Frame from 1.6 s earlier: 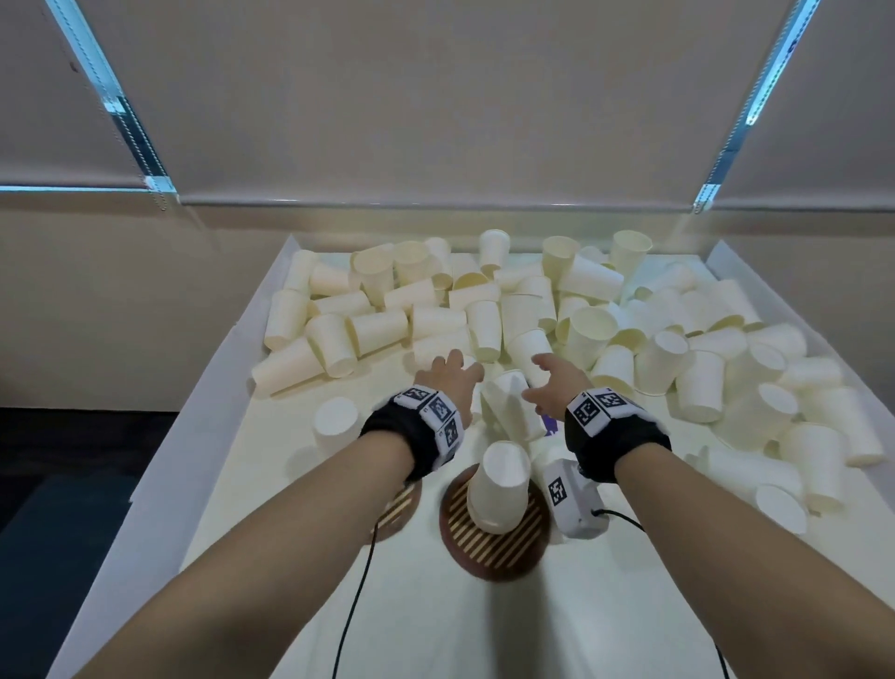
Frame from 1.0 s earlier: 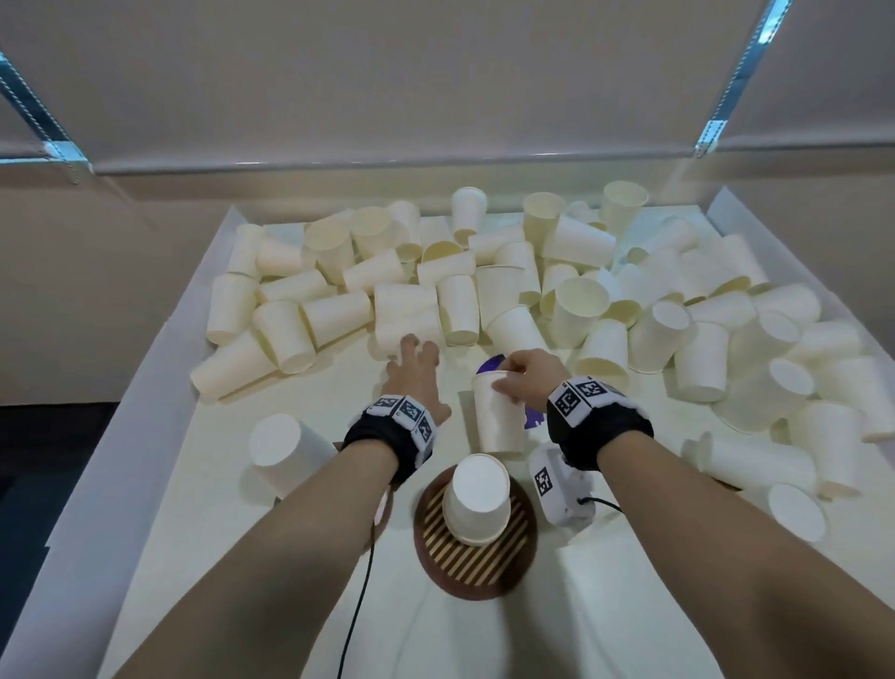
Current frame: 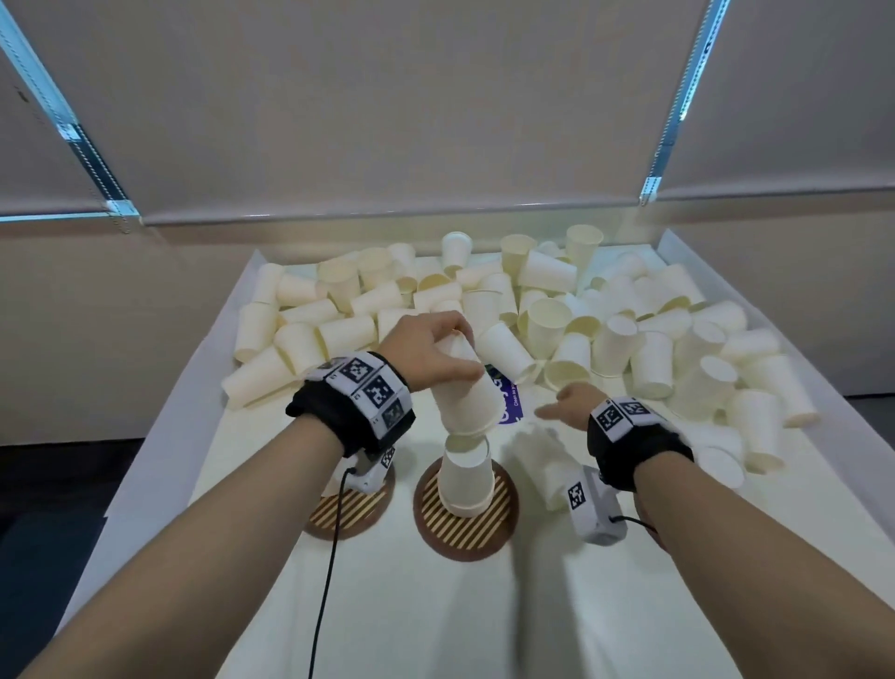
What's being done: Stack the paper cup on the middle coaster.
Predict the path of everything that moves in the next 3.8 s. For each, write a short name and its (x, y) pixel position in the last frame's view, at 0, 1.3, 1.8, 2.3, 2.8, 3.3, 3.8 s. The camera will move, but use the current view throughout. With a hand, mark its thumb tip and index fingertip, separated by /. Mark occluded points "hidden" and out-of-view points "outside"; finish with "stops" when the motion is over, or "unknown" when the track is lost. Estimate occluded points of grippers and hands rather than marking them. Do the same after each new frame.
white paper cup: (466, 388) (482, 441) (482, 441) (482, 441) hidden hidden hidden
white paper cup: (505, 350) (515, 342) (514, 333) (488, 343) (462, 438) stops
white paper cup: (569, 360) (569, 360) (584, 342) hidden hidden hidden hidden
white paper cup: (545, 326) (545, 326) (545, 326) (545, 326) (545, 326) (531, 316) (492, 292)
left hand: (482, 365)/(474, 344) (533, 310)/(480, 306) (531, 305)/(479, 302) (495, 301)/(465, 289) (491, 442)/(493, 402) (468, 325)/(464, 332) (511, 326)/(480, 292)
right hand: (531, 411)/(560, 404) (566, 347)/(566, 341) (621, 347)/(604, 330) (549, 316)/(528, 347) (543, 378)/(538, 382) (530, 337)/(531, 308) (505, 275)/(505, 291)

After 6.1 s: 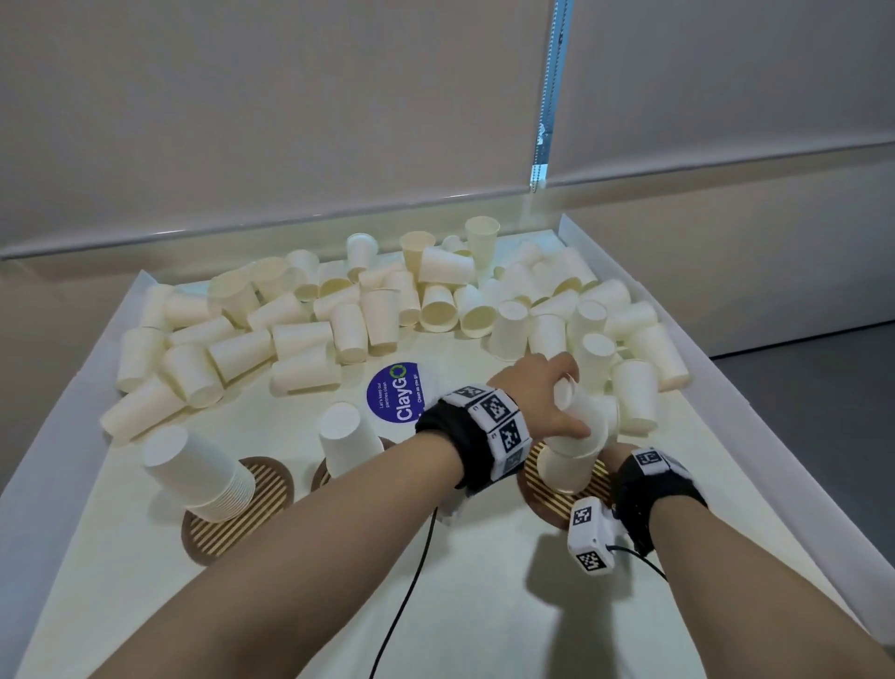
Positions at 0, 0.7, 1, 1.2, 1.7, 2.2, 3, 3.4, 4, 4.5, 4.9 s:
white paper cup: hidden hidden (574, 404) (582, 400) (555, 357) (548, 364) (490, 405) (487, 404) hidden hidden hidden
white paper cup: (636, 395) (636, 395) (636, 395) (636, 395) (636, 372) (609, 406) hidden hidden hidden hidden hidden
white paper cup: (594, 361) (594, 361) (594, 361) (594, 361) (594, 361) (594, 361) (596, 350) (593, 348) (558, 328) (529, 322) (524, 323)
white paper cup: (659, 356) (659, 356) (659, 356) (659, 356) (659, 356) (659, 356) (659, 356) (659, 356) (652, 349) (646, 344) (597, 365)
left hand: (590, 428)/(573, 379) (491, 420)/(491, 390) (504, 418)/(490, 376) (542, 391)/(517, 344) (563, 359)/(531, 325) (554, 367)/(523, 338) (506, 403)/(498, 371) (504, 407)/(499, 363) (548, 311)/(535, 326) (497, 306)/(504, 313) (501, 308)/(507, 315)
right hand: (596, 456)/(618, 443) (546, 383)/(540, 385) (587, 409)/(624, 403) (602, 388)/(602, 396) (637, 369)/(642, 346) (646, 383)/(648, 381) (583, 367)/(589, 363) (573, 352)/(606, 323) (581, 302)/(571, 316) (627, 365)/(666, 351) (599, 382)/(620, 368)

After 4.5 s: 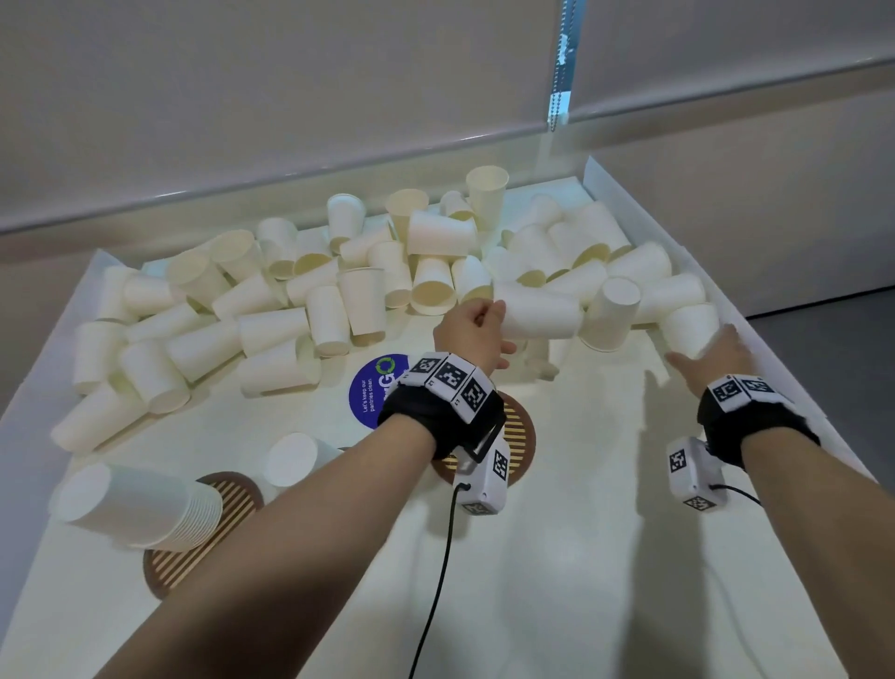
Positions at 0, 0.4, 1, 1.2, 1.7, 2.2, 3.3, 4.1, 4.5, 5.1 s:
white paper cup: (538, 312) (531, 315) (488, 322) hidden hidden hidden hidden hidden hidden hidden
white paper cup: (689, 330) (625, 358) (539, 324) (502, 344) (479, 355) (483, 418) hidden (476, 415) stops
white paper cup: (670, 297) (670, 297) (670, 297) (670, 297) (670, 297) (704, 355) (533, 254) (473, 325) (468, 329) (468, 340)
white paper cup: (610, 312) (610, 312) (610, 312) (610, 312) (610, 312) (610, 312) (610, 312) (596, 296) (540, 339) (528, 219)
left hand: (495, 300)/(505, 306) (499, 301)/(507, 311) (471, 303)/(490, 329) (451, 326)/(454, 371) (510, 394)/(475, 322) (519, 378)/(511, 342) (501, 263)/(491, 280) (433, 290)/(435, 299) (453, 286)/(426, 303) (492, 367)/(472, 300)
right hand: (663, 359)/(715, 340) (627, 383)/(654, 361) (539, 344)/(554, 290) (492, 357)/(509, 299) (459, 339)/(480, 282) (667, 361)/(690, 328) (597, 273)/(615, 257) (638, 272)/(621, 273) (548, 277)/(529, 281) (516, 167)/(545, 147)

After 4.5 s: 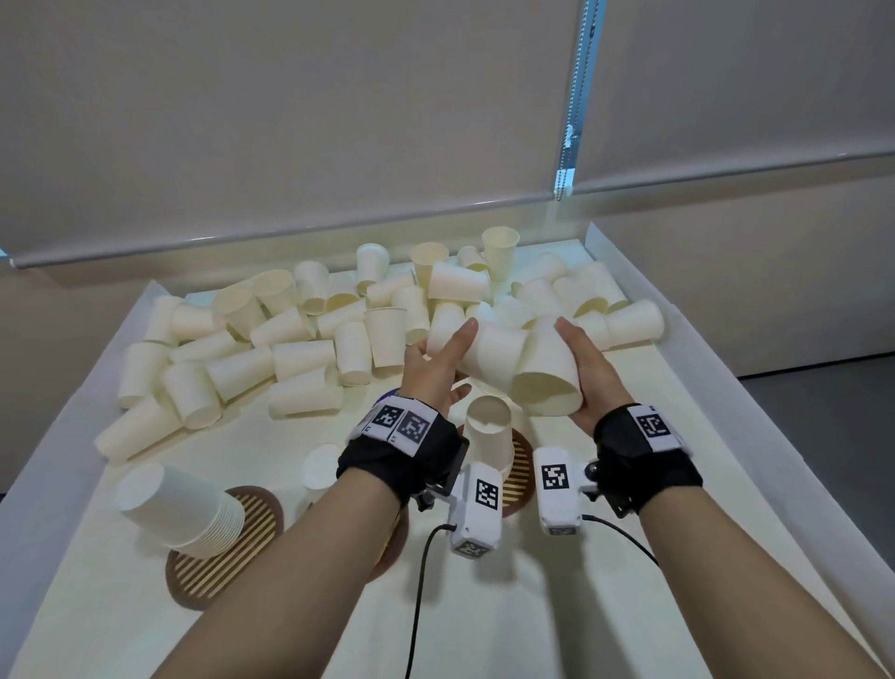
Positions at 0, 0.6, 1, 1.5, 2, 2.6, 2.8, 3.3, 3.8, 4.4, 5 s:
white paper cup: (545, 368) (540, 270) (495, 335) (492, 438) stops
white paper cup: (543, 375) (543, 375) (543, 375) (543, 375) (553, 364) (437, 309) (436, 323) (443, 300) hidden hidden hidden
white paper cup: (496, 353) (496, 353) (496, 353) (496, 353) (496, 353) (496, 353) (502, 368) (486, 295) (320, 419) (339, 475) (333, 434)
left hand: (474, 322)/(447, 337) (504, 391)/(488, 336) (527, 385)/(487, 322) (476, 441)/(479, 414) (501, 353)/(489, 336) (445, 282)/(416, 293) (446, 295)/(400, 302) (430, 269)/(455, 301) (289, 397)/(298, 412) (354, 494)/(362, 426) (437, 338)/(431, 326)
right hand: (553, 320)/(536, 324) (531, 233)/(552, 218) (468, 354)/(479, 306) (552, 369)/(571, 355) (540, 384)/(571, 376) (479, 373)/(477, 323) (495, 367)/(493, 341) (507, 289)/(515, 260) (302, 433)/(330, 347) (346, 508)/(339, 424) (486, 302)/(500, 296)

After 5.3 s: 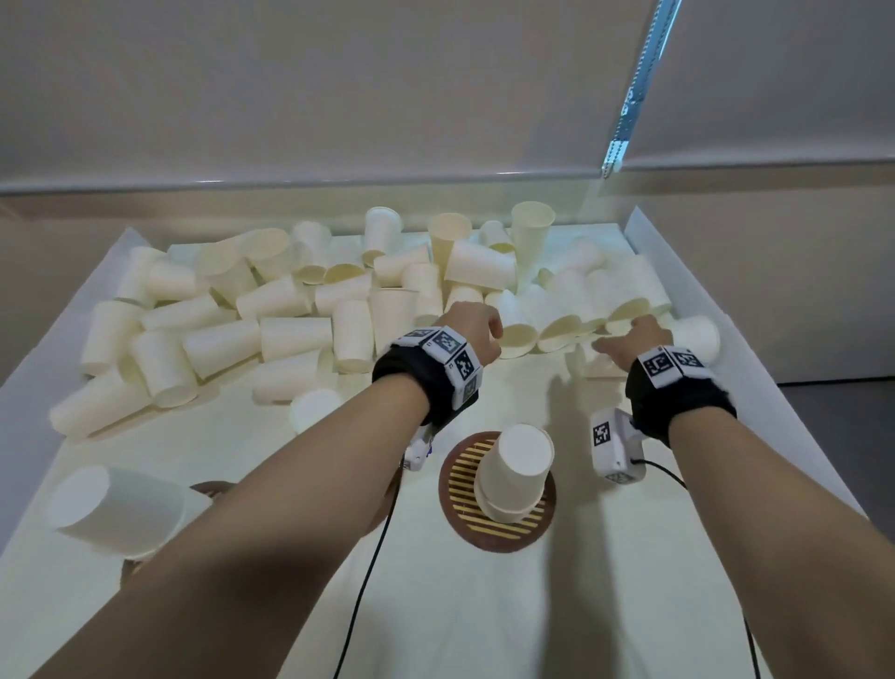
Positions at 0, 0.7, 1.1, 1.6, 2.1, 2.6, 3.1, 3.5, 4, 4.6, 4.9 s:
white paper cup: (598, 360) (588, 360) (579, 328) (529, 331) hidden hidden hidden hidden hidden hidden hidden
white paper cup: (510, 325) (507, 329) (472, 297) (503, 323) (538, 390) (503, 436) (496, 421) stops
white paper cup: (694, 339) (694, 339) (694, 339) (694, 339) (694, 339) (694, 339) (680, 335) (659, 345) (573, 321) (555, 269) (553, 269)
white paper cup: hidden hidden (517, 395) (517, 395) (517, 395) (517, 395) (517, 395) (511, 350) (506, 299) (496, 265) (417, 259)
left hand: (491, 343)/(496, 336) (519, 377)/(496, 312) (494, 309)/(446, 273) (515, 385)/(490, 293) (572, 380)/(547, 326) (520, 441)/(532, 393) (492, 333)/(487, 338) (500, 378)/(515, 344) (466, 296)/(498, 274) (486, 201)/(467, 201) (397, 204)/(357, 226)
right hand: (593, 342)/(634, 331) (637, 346)/(606, 330) (632, 304)/(598, 292) (544, 311)/(504, 298) (565, 369)/(543, 366) (556, 399)/(533, 383) (646, 338)/(666, 329) (676, 322)/(716, 306) (596, 323)/(573, 311) (531, 277)/(508, 228) (572, 273)/(564, 223)

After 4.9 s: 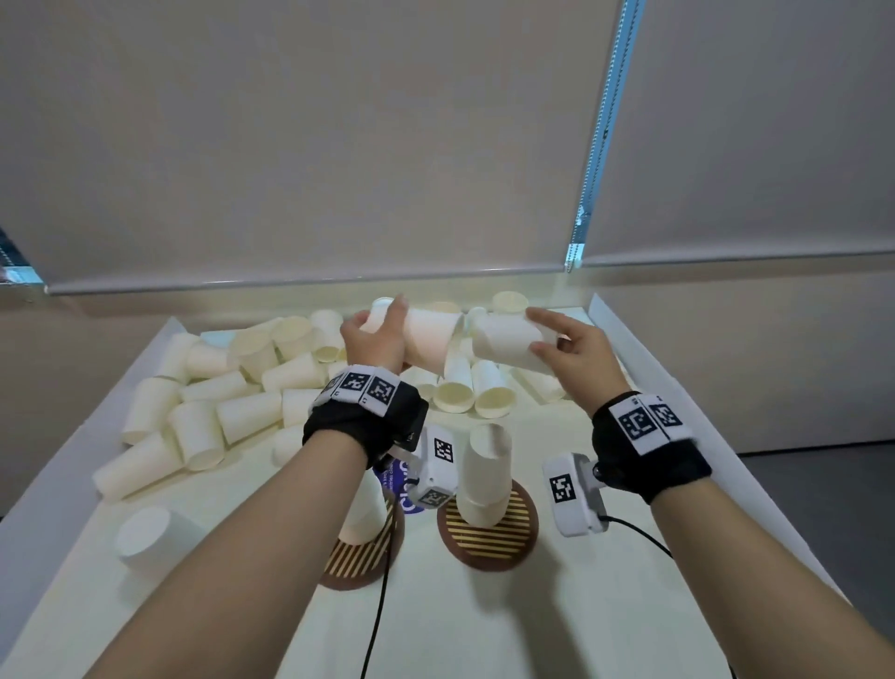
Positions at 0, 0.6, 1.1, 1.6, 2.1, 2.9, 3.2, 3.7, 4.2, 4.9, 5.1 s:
white paper cup: (420, 336) (488, 391) (486, 481) stops
white paper cup: (454, 385) (454, 385) (454, 385) (454, 385) (464, 358) (345, 318) (339, 380) (355, 482) (355, 491) stops
white paper cup: (492, 389) (492, 389) (492, 389) (492, 389) (513, 345) (401, 375) hidden hidden hidden hidden hidden
white paper cup: (309, 440) (309, 440) (309, 440) (309, 440) (309, 440) (309, 440) (309, 440) (309, 440) (309, 440) (332, 426) (333, 394)
white paper cup: (393, 393) (393, 393) (393, 393) (393, 393) (393, 393) (393, 393) (393, 393) (393, 393) (393, 393) (393, 400) (386, 369)
left hand: (405, 298)/(374, 314) (512, 374)/(492, 337) (474, 364)/(475, 380) (483, 391)/(465, 377) (466, 354)/(441, 342) (388, 318)/(352, 305) (378, 387)/(339, 365) (364, 501)/(343, 460) (306, 439)/(310, 409) (339, 446)/(318, 414) (344, 408)/(324, 378)
right hand: (532, 344)/(524, 309) (538, 360)/(529, 371) (513, 391)/(509, 381) (493, 382)/(502, 372) (536, 351)/(536, 343) (455, 354)/(438, 333) (394, 373)/(382, 394) (394, 416)/(392, 419) (398, 361)/(401, 359) (391, 377)/(399, 376) (391, 349)/(393, 348)

